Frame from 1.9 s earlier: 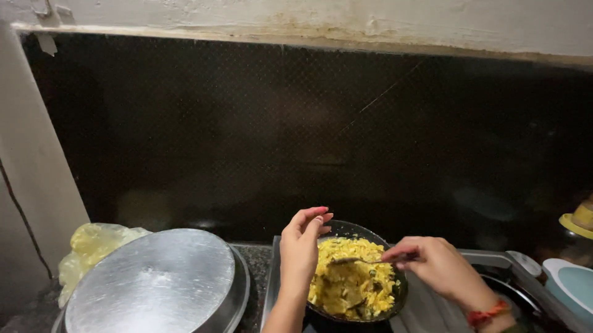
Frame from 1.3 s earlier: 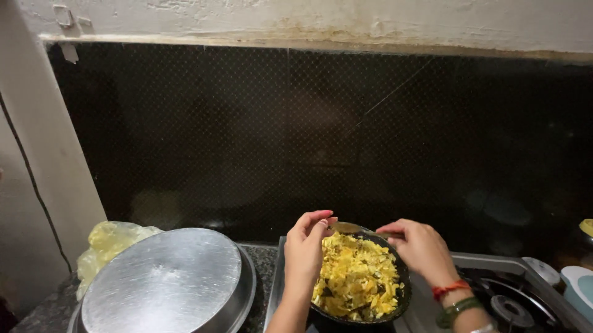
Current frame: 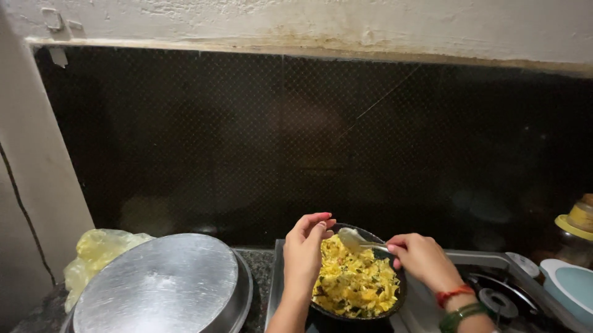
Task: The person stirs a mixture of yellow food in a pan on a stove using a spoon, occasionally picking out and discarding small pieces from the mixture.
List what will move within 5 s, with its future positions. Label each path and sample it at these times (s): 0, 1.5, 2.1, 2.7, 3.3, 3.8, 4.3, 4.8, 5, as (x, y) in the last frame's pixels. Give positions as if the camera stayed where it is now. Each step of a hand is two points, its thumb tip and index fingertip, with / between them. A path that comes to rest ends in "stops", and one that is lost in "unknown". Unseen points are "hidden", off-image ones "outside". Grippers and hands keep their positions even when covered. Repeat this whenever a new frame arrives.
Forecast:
metal spoon: (365, 243) (355, 251) (356, 280) (361, 264) (327, 289) (365, 285) (345, 264) (368, 247) (368, 229)
left hand: (322, 220)/(330, 216) (313, 226)/(322, 218) (312, 228)/(322, 221) (308, 229)/(318, 222) (307, 226)/(317, 220) (307, 228)/(319, 222) (312, 228)/(322, 222) (311, 224)/(321, 217) (300, 218)/(310, 213)
right hand: (388, 247)/(386, 251) (374, 249)/(374, 249) (366, 285)/(365, 281) (378, 261)/(382, 265) (342, 284)/(345, 284) (376, 281)/(379, 278) (361, 273)/(365, 263) (384, 258)/(385, 252) (382, 233)/(379, 228)

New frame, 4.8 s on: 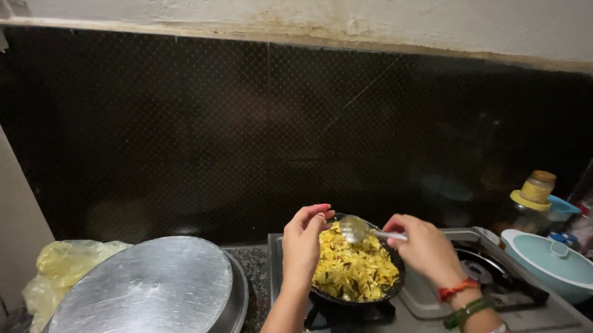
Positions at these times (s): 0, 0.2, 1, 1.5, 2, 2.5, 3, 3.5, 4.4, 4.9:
metal spoon: (371, 232) (368, 215) (352, 237) (347, 235) (358, 235) (383, 230) (367, 248) (378, 229) (367, 260) (347, 242)
left hand: (320, 213)/(327, 206) (307, 209)/(315, 203) (302, 209)/(310, 203) (309, 212)/(316, 207) (309, 213)/(318, 208) (315, 212)/(322, 206) (316, 213)/(324, 207) (320, 214)/(329, 208) (321, 216)/(329, 211) (314, 213)/(322, 207)
right hand: (388, 240)/(387, 235) (382, 217)/(378, 213) (375, 227)/(367, 229) (373, 229)/(363, 231) (371, 233)/(364, 234) (401, 229)/(392, 226) (373, 250)/(376, 252) (397, 232)/(392, 237) (371, 260)/(373, 261) (373, 240)/(369, 243)

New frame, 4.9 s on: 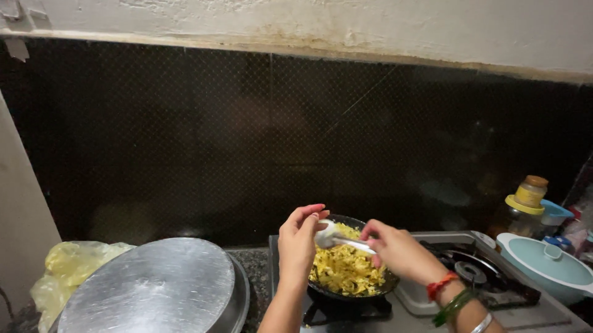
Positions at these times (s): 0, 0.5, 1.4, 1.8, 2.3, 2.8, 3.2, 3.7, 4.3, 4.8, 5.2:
metal spoon: (345, 241) (353, 278) (356, 259) (367, 215) (332, 237) (373, 247) (358, 218) (360, 237) (383, 258) (365, 252) (349, 247)
right hand: (369, 240)/(366, 243) (373, 268)/(369, 270) (373, 262)/(365, 252) (386, 221)/(376, 217) (353, 231)/(341, 231) (401, 233)/(385, 240) (391, 220)/(374, 220) (379, 237)/(369, 234) (390, 257)/(388, 255) (384, 248)/(387, 256) (373, 247)/(368, 251)

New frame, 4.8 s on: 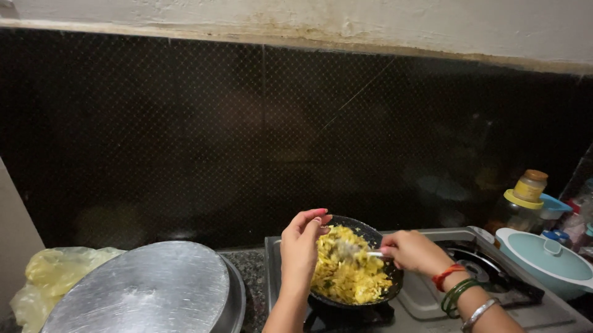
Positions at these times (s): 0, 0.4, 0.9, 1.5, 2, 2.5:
metal spoon: (363, 253) (346, 249) (367, 277) (348, 247) (371, 243) (376, 230)
left hand: (316, 217)/(325, 211) (316, 216)/(324, 209) (313, 217)/(322, 210) (314, 216)/(322, 210) (323, 222)/(325, 215) (328, 255)/(324, 251)
right hand: (383, 249)/(385, 257) (371, 249)/(366, 253) (377, 272)/(379, 272) (370, 250)/(365, 245) (393, 253)/(389, 247) (398, 242)/(396, 237)

